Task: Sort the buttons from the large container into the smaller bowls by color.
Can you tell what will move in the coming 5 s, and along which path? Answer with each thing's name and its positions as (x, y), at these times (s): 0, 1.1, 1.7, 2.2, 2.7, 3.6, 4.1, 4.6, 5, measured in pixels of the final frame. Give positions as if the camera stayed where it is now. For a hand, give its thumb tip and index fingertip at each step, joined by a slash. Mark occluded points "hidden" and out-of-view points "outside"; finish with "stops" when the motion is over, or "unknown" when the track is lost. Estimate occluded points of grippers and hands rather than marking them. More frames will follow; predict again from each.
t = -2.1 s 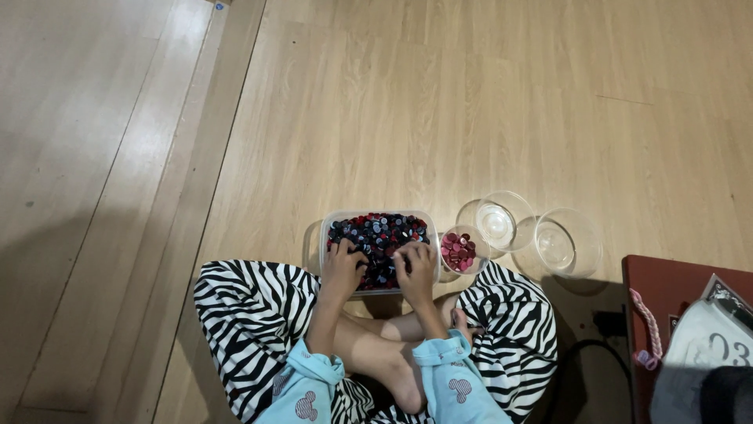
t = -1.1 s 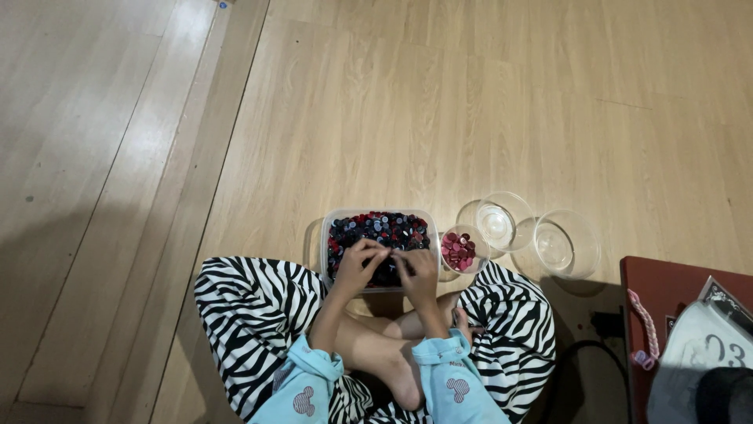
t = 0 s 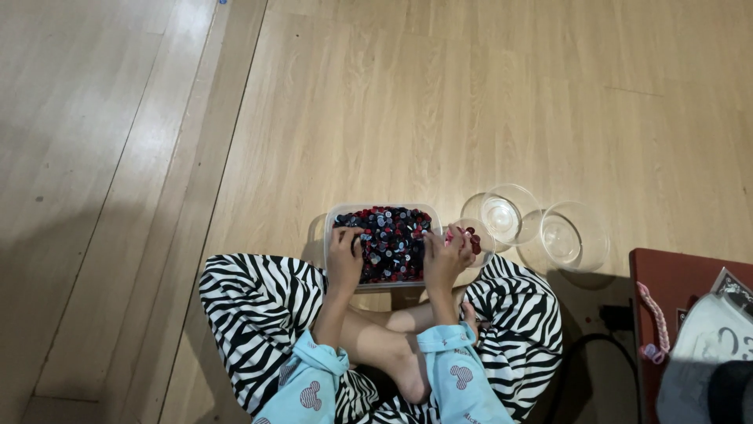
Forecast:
handful of mixed buttons: hidden (383, 242) (393, 226) (391, 223) hidden hidden hidden hidden hidden
left hand: (357, 241)/(362, 234) (385, 267)/(366, 225) (374, 241)/(383, 222) (377, 235)/(387, 217) (372, 241)/(379, 228) (372, 261)/(369, 255) (363, 246)/(357, 248) (372, 251)/(363, 252) (382, 261)/(382, 260)
right hand: (425, 235)/(428, 234) (382, 262)/(394, 231) (399, 242)/(400, 215) (402, 231)/(394, 219) (403, 240)/(394, 230) (399, 257)/(400, 254) (378, 275)/(378, 267) (389, 262)/(392, 261) (390, 261)/(390, 257)

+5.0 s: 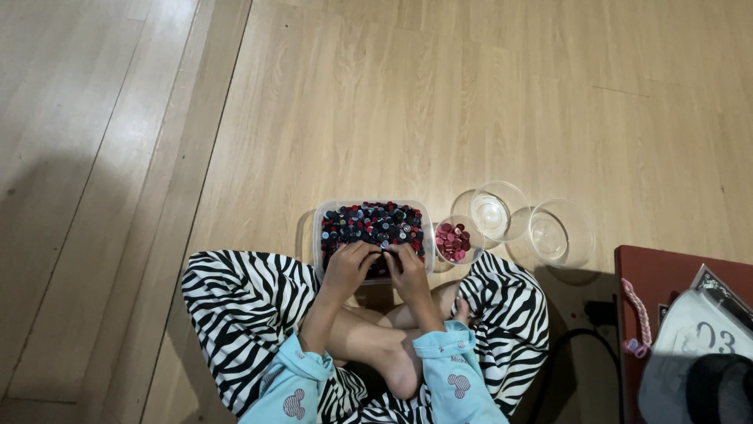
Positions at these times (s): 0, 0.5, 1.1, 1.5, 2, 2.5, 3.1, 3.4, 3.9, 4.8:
dark green button: hidden (381, 259) (497, 203) (477, 196) stops
left hand: (377, 254)/(377, 253) (379, 262)/(381, 255) (356, 244)/(357, 236) (360, 246)/(364, 240) (361, 248)/(366, 244) (363, 250)/(367, 247) (365, 249)/(365, 233) (356, 247)/(362, 237) (350, 234)/(354, 225) (354, 236)/(355, 223)
right hand: (385, 254)/(386, 250) (382, 264)/(383, 259) (499, 205)/(500, 203) (491, 205)/(491, 198) (482, 208)/(492, 195) (493, 217)/(491, 201) (403, 231)/(401, 218) (369, 260)/(368, 238) (398, 237)/(396, 227) (395, 241)/(385, 233)

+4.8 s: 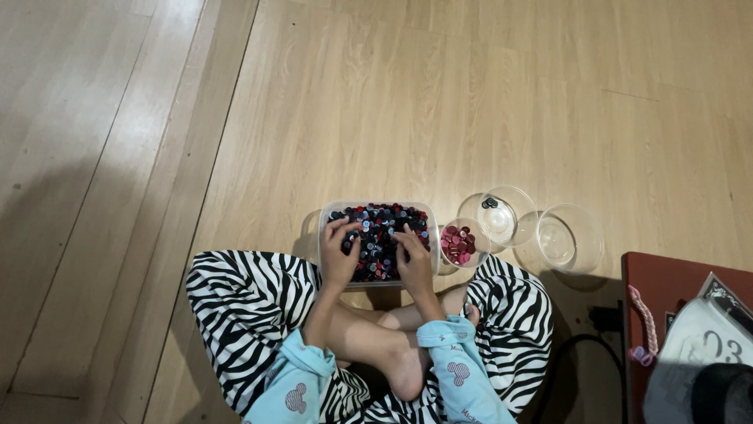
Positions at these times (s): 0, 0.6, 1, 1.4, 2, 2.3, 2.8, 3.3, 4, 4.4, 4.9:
dark green button: hidden hidden (375, 249) (432, 218) (490, 201) (486, 200) (486, 200) (486, 200) hidden hidden hidden
dark green button: hidden hidden hidden hidden hidden hidden hidden hidden hidden (413, 247) (508, 213)
left hand: (358, 240)/(360, 227) (363, 251)/(362, 243) (369, 252)/(366, 252) (371, 247)/(372, 240) (367, 246)/(369, 240) (365, 251)/(363, 238) (345, 236)/(346, 233) (382, 244)/(382, 235) (371, 228)/(374, 231) (414, 252)/(414, 250) (411, 259)/(407, 254)
right hand: (400, 246)/(389, 237) (376, 251)/(375, 240) (376, 252)/(379, 249) (439, 224)/(436, 219) (495, 201)/(497, 195) (499, 210)/(501, 196) (417, 232)/(411, 223) (391, 245)/(394, 235) (438, 236)/(445, 239) (409, 256)/(411, 248) (505, 216)/(508, 212)

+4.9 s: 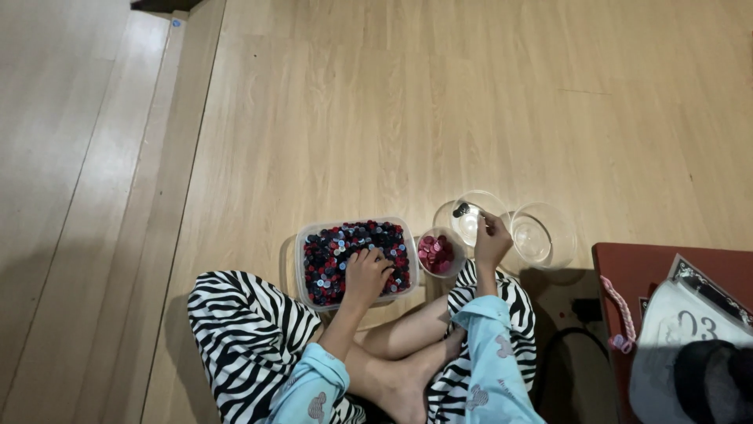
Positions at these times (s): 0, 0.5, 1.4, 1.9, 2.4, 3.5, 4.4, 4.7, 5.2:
left hand: (393, 270)/(389, 265) (384, 259)/(385, 257) (375, 255)/(375, 247) (379, 259)/(376, 256) (372, 244)/(374, 248) (379, 261)/(374, 258) (367, 263)/(365, 253) (350, 248)/(345, 247) (333, 240)/(336, 241)
right hand: (479, 217)/(482, 213) (475, 213)/(477, 202) (427, 232)/(429, 225) (465, 213)/(466, 210) (408, 238)/(408, 232) (457, 215)/(461, 211) (389, 244)/(383, 235) (372, 254)/(383, 232) (361, 262)/(360, 243)

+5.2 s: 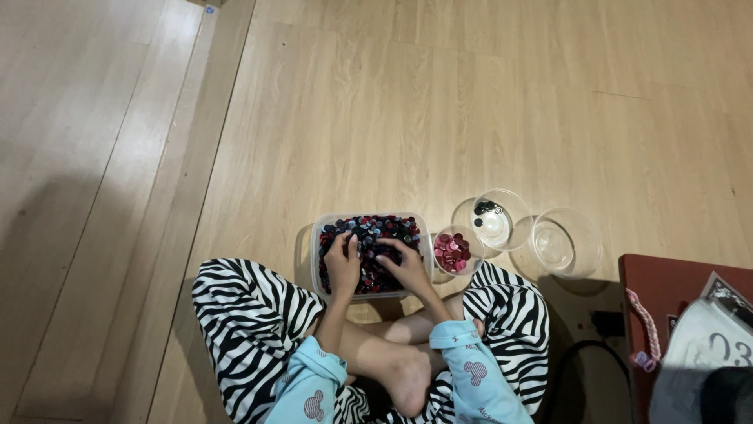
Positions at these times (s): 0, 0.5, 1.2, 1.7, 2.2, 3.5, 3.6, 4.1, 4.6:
left hand: (351, 234)/(354, 235) (367, 236)/(370, 237) (357, 232)/(353, 231) (394, 250)/(398, 242) (393, 251)/(388, 251) (380, 236)/(371, 225) (378, 234)/(373, 228) (391, 245)/(390, 241) (338, 233)/(337, 218)
right hand: (377, 258)/(377, 238) (384, 246)/(380, 234) (493, 213)/(495, 211) (489, 216)/(490, 202) (399, 250)/(397, 238) (481, 219)/(486, 202) (469, 220)/(470, 208) (394, 248)/(395, 245) (473, 215)/(478, 215)

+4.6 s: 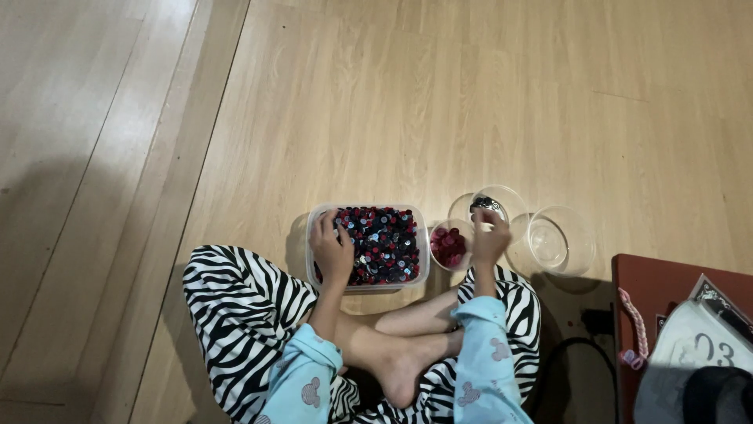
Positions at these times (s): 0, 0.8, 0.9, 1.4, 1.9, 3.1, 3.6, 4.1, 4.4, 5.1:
left hand: (339, 227)/(338, 211) (368, 237)/(366, 222) (372, 239)/(371, 221) (355, 229)/(357, 217) (345, 231)/(354, 226) (391, 246)/(387, 239) (388, 240)/(387, 241) (383, 251)/(385, 239) stops
right hand: (474, 212)/(479, 213) (477, 207)/(484, 196) (464, 210)/(466, 201) (379, 264)/(376, 246) (400, 238)/(395, 232) (399, 234)/(403, 231) (395, 243)/(397, 238) (394, 254)/(396, 241) (391, 249)/(393, 244) (403, 250)/(404, 245)

